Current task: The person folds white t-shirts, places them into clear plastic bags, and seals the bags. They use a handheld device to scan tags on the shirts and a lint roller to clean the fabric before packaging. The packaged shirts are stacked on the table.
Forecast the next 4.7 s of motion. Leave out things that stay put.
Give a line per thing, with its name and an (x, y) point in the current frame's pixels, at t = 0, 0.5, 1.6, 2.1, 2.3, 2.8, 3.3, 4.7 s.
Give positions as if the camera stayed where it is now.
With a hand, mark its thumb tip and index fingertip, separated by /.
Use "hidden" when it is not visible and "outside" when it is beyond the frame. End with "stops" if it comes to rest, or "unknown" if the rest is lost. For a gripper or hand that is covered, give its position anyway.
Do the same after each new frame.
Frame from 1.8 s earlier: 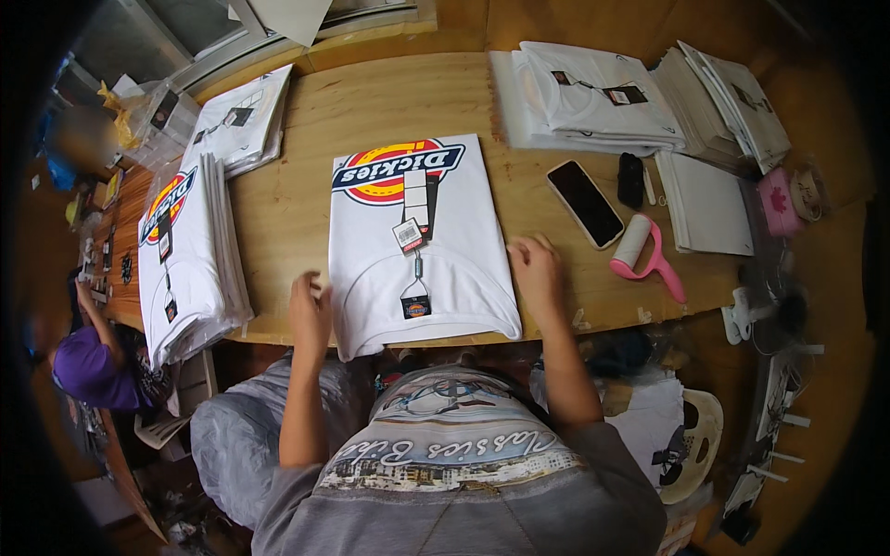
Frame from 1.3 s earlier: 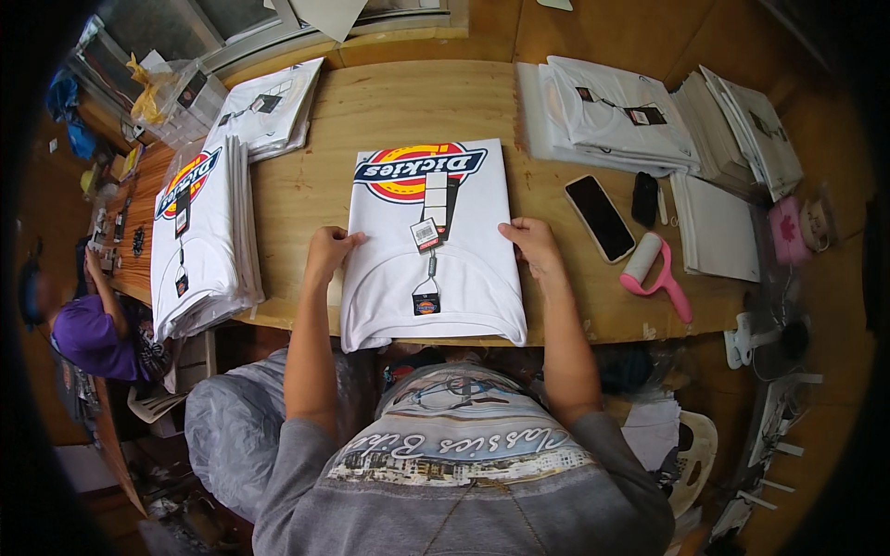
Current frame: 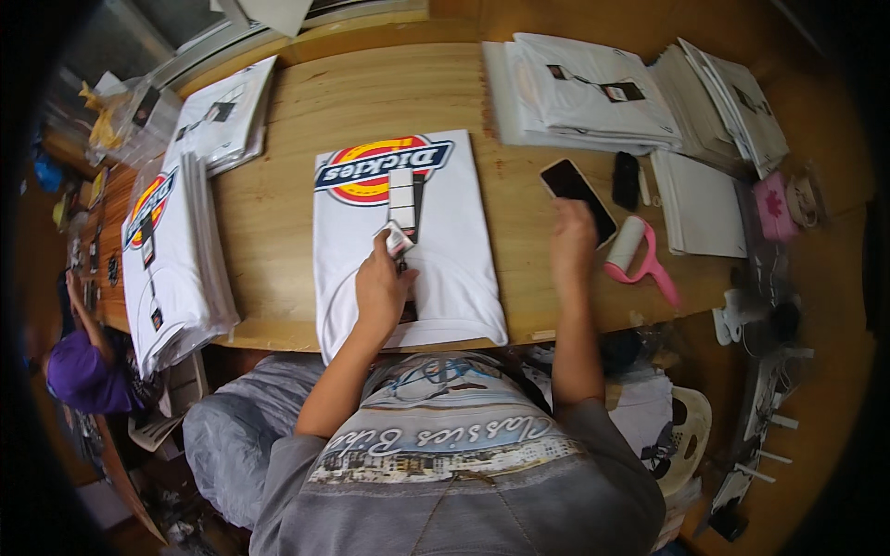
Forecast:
black handheld scanner: (626, 181) (626, 179) (425, 255) (426, 263) (427, 253) (488, 229) (427, 287) (413, 282)
left hand: (413, 270)/(390, 235) (405, 279)/(394, 261) (415, 268)/(414, 272) (415, 273)/(411, 274) (416, 266)/(415, 271) (411, 259)/(411, 266) stops
right hand: (566, 220)/(562, 204) (619, 168)/(643, 167) (431, 273)/(416, 241) (431, 278)/(414, 249) (432, 267)/(416, 231) (475, 246)/(487, 195) (447, 282)/(428, 268) (432, 278)/(415, 266)

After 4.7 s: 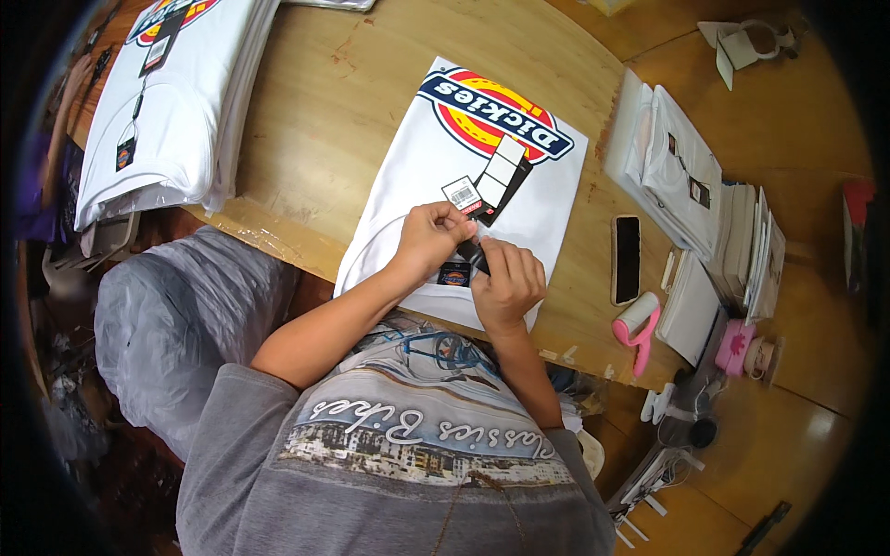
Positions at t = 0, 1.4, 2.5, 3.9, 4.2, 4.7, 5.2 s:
bunch of hang tags on a cord: (491, 182) (533, 192) (529, 188) (534, 220) (537, 181) (495, 153) (496, 137)
black handheld scanner: (474, 254) (600, 271) stops
translucent white paper sheet: (688, 309) (688, 309) (688, 309) (624, 133) (560, 82) (518, 103) (508, 100)
left hand: (473, 227)/(467, 230) (473, 208)/(472, 146) (463, 204)/(449, 164) (489, 224)/(491, 201) (491, 207)/(493, 178) (457, 163)/(459, 130) (419, 153)/(432, 112)
right hand: (493, 260)/(486, 240) (786, 351)/(801, 326) (669, 297)/(673, 304) (545, 170)/(548, 143) (502, 192)/(499, 169) (534, 217)/(517, 189) (537, 208)/(513, 182)

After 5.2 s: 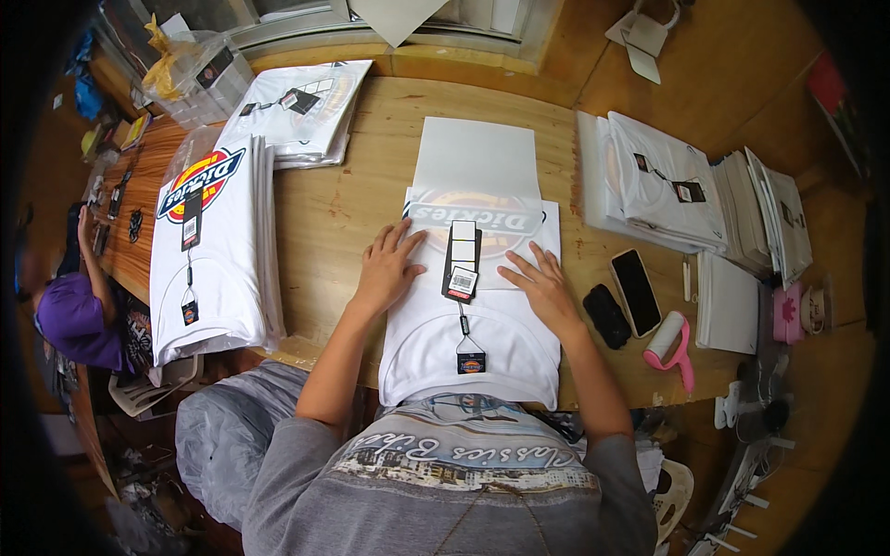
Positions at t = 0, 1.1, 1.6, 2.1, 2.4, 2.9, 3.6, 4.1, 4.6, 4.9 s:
translucent white paper sheet: (476, 202) (478, 207) (479, 196) (476, 203) (481, 233) (469, 229) stops
smartphone in a beige case: (636, 292) (625, 256) (489, 265) (487, 280) stops
pink lint roller: (673, 347) (673, 347) (673, 347) (673, 347) (673, 347) (673, 347) (673, 347) (675, 345) (517, 358) (659, 309)
left hand: (422, 270)/(421, 234) (421, 270)/(422, 237) (433, 225)/(432, 220) (432, 207)/(428, 195) (402, 232)/(414, 216) (392, 295)/(389, 284) (398, 278)/(390, 264) (396, 369)/(371, 320) (433, 380)/(432, 331) (434, 381)/(433, 332)
right hand: (534, 282)/(505, 269) (614, 280)/(632, 234) (489, 255)/(483, 224) (512, 211)/(513, 199) (579, 225)/(543, 215) (548, 298)/(551, 291) (550, 295)/(564, 267) (685, 361)/(694, 343) (558, 364)/(549, 346) (667, 334)/(677, 317)

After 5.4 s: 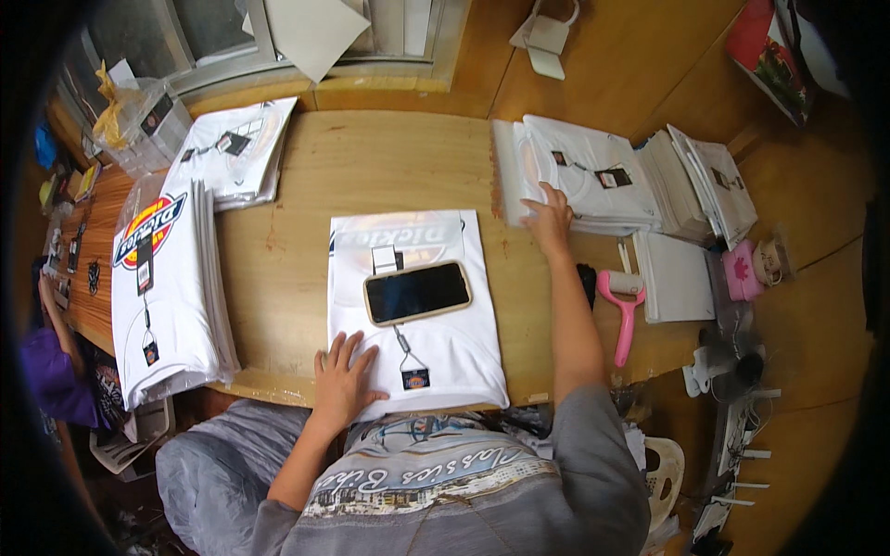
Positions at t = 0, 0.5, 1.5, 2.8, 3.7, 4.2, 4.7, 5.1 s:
clear plastic bag: (520, 178) (519, 176) (499, 211) (362, 173) (328, 141) (413, 106) (401, 149) (400, 167)
left hand: (383, 399)/(373, 351) (384, 400)/(372, 353) (482, 161)/(464, 126) (343, 136)/(372, 72) (218, 60)/outside (322, 163)/(315, 163) (332, 211)/(333, 210) (327, 247)/(328, 245)
right hand: (528, 221)/(529, 208) (522, 215)/(527, 210) (469, 141)/(470, 125) (605, 110)/(633, 79) (466, 140)/(442, 130) (500, 155)/(503, 145) (474, 200)/(476, 192) (484, 230)/(484, 228)

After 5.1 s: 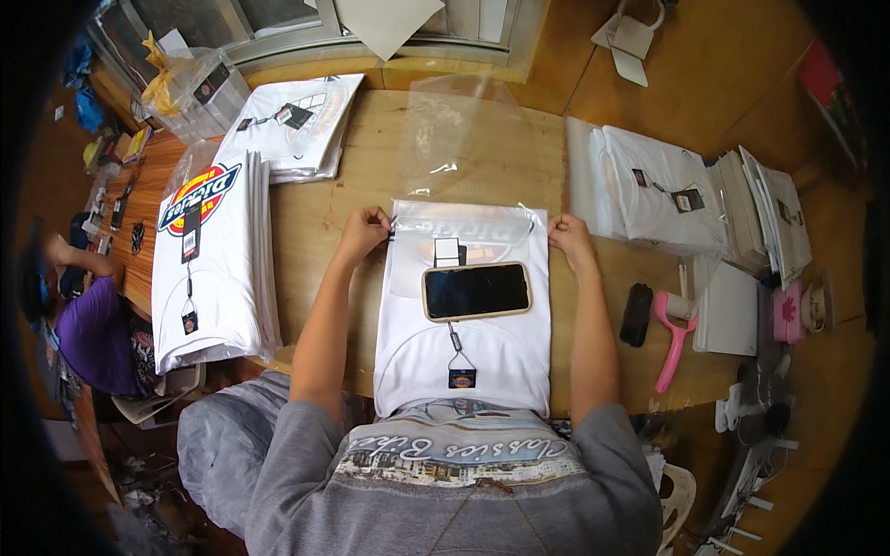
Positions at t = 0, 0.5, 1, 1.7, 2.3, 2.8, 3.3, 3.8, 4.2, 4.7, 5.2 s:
smartphone in a beige case: (477, 291) (475, 292) (602, 294) stops
clear plastic bag: (470, 156) (466, 181) stops
left hand: (386, 231)/(388, 228) (386, 265)/(389, 258) (376, 253)/(348, 202) (406, 411)/outside (325, 363)/(286, 279) (278, 380)/(158, 269) (263, 384)/(179, 279) (269, 436)/(230, 429) (284, 469)/(280, 488) (290, 461)/(301, 446) (379, 263)/(372, 243)
right hand: (549, 232)/(549, 229) (491, 316)/(480, 275) (609, 289)/(618, 270) (715, 542)/(702, 537) (676, 475)/(664, 466) (675, 486)/(665, 482) (669, 474)/(658, 467) (655, 492)/(644, 491) (653, 502)/(638, 509) (679, 510)/(662, 526) (554, 237)/(556, 224)

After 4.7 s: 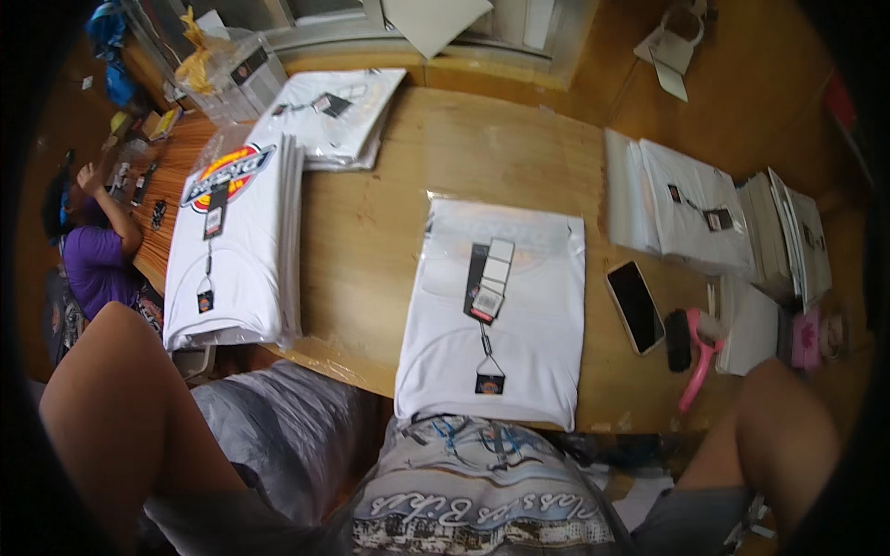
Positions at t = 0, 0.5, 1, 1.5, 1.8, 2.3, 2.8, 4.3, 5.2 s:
folded white Dickies t-shirt: (495, 307) (495, 307) (495, 307) (495, 307) (504, 316) (471, 307) (506, 305) (521, 236) (521, 236)
clear plastic bag: (505, 181) (505, 183) (505, 182) (498, 297) (499, 320) (480, 307) (504, 297) (497, 233) (489, 259)
left hand: (348, 445)/(468, 383) (411, 259)/(405, 238) (418, 238)/(417, 241) (397, 373)/(396, 374) (395, 427)/(390, 427) (524, 304)/(542, 288) (523, 183)/(523, 163) (414, 320)/(396, 285) (382, 347)/(397, 328)
right hand: (722, 510)/(714, 523) (587, 246)/(589, 234) (577, 253)/(578, 242) (570, 385)/(568, 383) (565, 415)/(561, 416) (603, 402)/(609, 380) (605, 315)/(605, 283) (416, 342)/(424, 335) (658, 411)/(658, 396)

